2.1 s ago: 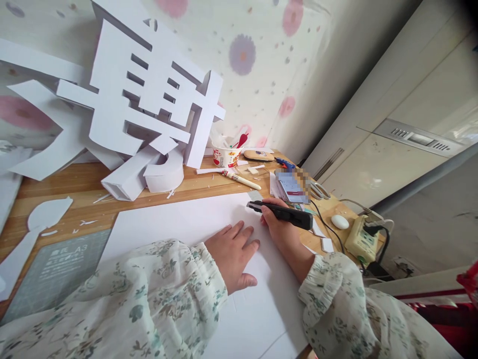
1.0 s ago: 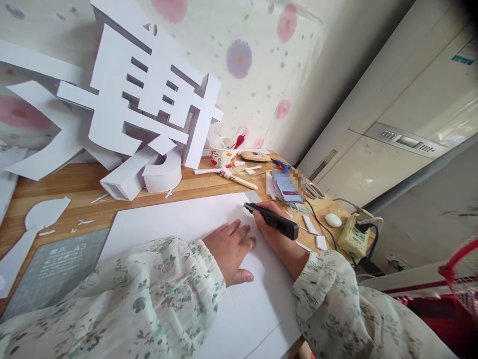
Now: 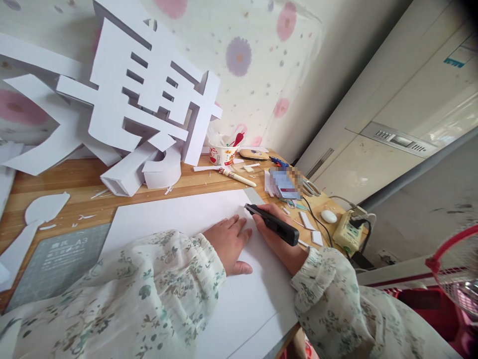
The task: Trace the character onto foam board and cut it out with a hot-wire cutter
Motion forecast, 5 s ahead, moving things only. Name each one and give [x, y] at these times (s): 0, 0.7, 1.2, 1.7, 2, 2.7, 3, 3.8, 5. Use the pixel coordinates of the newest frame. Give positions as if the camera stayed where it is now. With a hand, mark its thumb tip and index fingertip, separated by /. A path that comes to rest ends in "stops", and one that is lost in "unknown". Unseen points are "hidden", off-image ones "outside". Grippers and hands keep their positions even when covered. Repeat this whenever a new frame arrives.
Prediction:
black utility knife: [274, 224] [278, 233] [283, 241] [287, 228] [284, 227] [281, 228] [281, 230] [285, 240] [298, 260]
right hand: [255, 217]/[256, 211] [259, 225]/[258, 218] [262, 232]/[262, 223] [266, 221]/[265, 215] [264, 220]/[262, 213] [261, 221]/[261, 214] [262, 223]/[262, 216] [265, 231]/[264, 224] [274, 249]/[272, 238]

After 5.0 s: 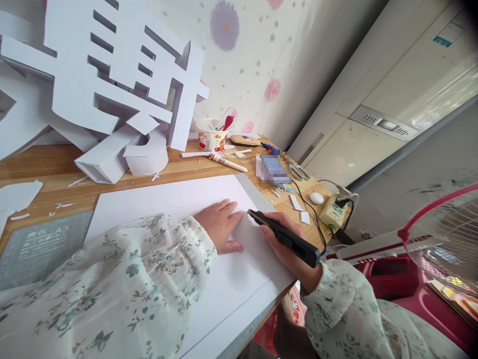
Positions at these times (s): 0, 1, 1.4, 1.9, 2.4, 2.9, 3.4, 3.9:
black utility knife: [285, 236] [298, 255] [304, 264] [312, 276] [321, 290] [334, 306] [345, 323] [362, 350]
right hand: [263, 228]/[262, 219] [274, 244]/[272, 234] [277, 251]/[277, 239] [284, 261]/[282, 249] [292, 270]/[290, 259] [299, 284]/[298, 272] [308, 295]/[307, 283] [318, 315]/[317, 303]

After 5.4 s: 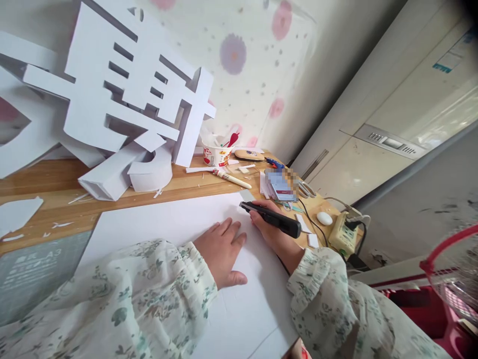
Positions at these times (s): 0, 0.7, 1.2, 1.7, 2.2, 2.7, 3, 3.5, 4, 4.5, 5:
black utility knife: [273, 218] [270, 220] [284, 242] [302, 268] [326, 307] outside outside outside [348, 326] [342, 324] [343, 357]
long white foam offcut strip: hidden hidden hidden hidden hidden [267, 241] [267, 241] [267, 241] [269, 248] [281, 262] [284, 279]
left hand: [246, 281]/[244, 235] [246, 281]/[244, 235] [245, 277]/[245, 233] [245, 275]/[244, 233] [244, 272]/[243, 231] [243, 270]/[241, 231] [242, 268]/[241, 230] [239, 267]/[239, 229] [237, 266]/[238, 229] [238, 276]/[241, 234] [242, 306]/[245, 248]
right hand: [252, 212]/[252, 205] [250, 215]/[249, 210] [260, 233]/[258, 226] [273, 258]/[270, 248] [291, 288]/[285, 274] [323, 338]/[316, 323] outside/[336, 356] outside [320, 321]/[312, 302] [319, 308]/[312, 297] [323, 341]/[305, 310]

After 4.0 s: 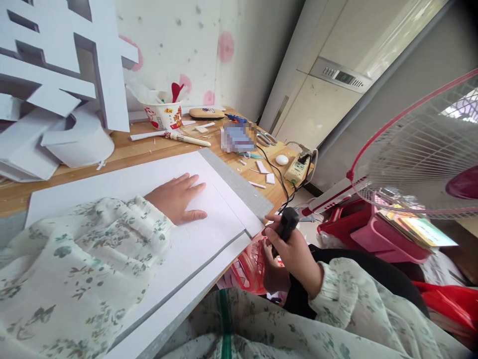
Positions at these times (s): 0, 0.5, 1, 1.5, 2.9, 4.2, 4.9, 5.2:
black utility knife: [285, 225] [279, 224] [279, 242] [278, 253] [215, 299] [331, 204] [273, 219] [263, 220]
large white foam board: [143, 221] [143, 221] [143, 221] [140, 238] [165, 215] [149, 214] [135, 214] [135, 214]
long white foam offcut strip: [226, 191] [233, 197] [235, 207] [237, 215] hidden hidden hidden hidden
left hand: [204, 213]/[201, 186] [205, 220]/[204, 189] [208, 237]/[207, 198] [183, 297]/[205, 272] [129, 261]/[126, 231] [225, 266]/[227, 241] [224, 251]/[226, 234] [220, 244]/[226, 233]
right hand: [266, 228]/[264, 220] [261, 218]/[261, 216] [262, 235]/[257, 225] [258, 242]/[267, 244] [216, 323]/[200, 316] [313, 201]/[296, 207] [240, 214]/[239, 202] [232, 214]/[230, 206]

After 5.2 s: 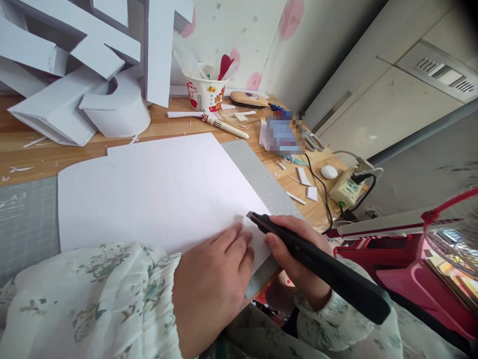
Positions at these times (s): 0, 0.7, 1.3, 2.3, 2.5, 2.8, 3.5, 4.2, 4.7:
black utility knife: [317, 261] [311, 262] [317, 274] [332, 295] [336, 300] [345, 308] [366, 327] [343, 275] [313, 257]
left hand: [246, 266]/[253, 250] [248, 270]/[253, 251] [244, 261]/[252, 250] [248, 264]/[252, 251] [246, 270]/[252, 253] [242, 274]/[251, 253] [241, 276]/[251, 253] [245, 280]/[251, 253] [244, 263]/[252, 249]
right hand: [269, 234]/[270, 224] [266, 235]/[264, 224] [271, 243]/[267, 232] [280, 258]/[276, 244] [282, 261]/[278, 247] [287, 264]/[282, 251] [298, 279]/[293, 266] [287, 244]/[289, 231] [269, 234]/[267, 224]

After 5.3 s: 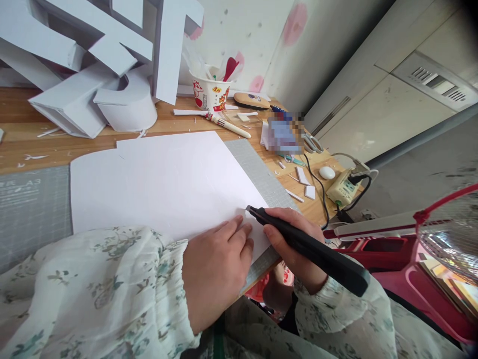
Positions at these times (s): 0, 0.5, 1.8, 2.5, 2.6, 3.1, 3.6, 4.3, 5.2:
black utility knife: [307, 246] [314, 262] [354, 324] [318, 255] [312, 255] [298, 225] [299, 212] [302, 223] [303, 234]
left hand: [244, 258]/[252, 242] [243, 261]/[252, 246] [241, 270]/[251, 250] [245, 266]/[251, 247] [243, 262]/[248, 249] unknown
right hand: [266, 226]/[265, 215] [272, 237]/[268, 226] [300, 276]/[294, 265] [276, 231]/[276, 218] [276, 229]/[276, 217] [266, 213]/[265, 198] [272, 196]/[270, 185] [262, 210]/[263, 201] [261, 212]/[261, 207]

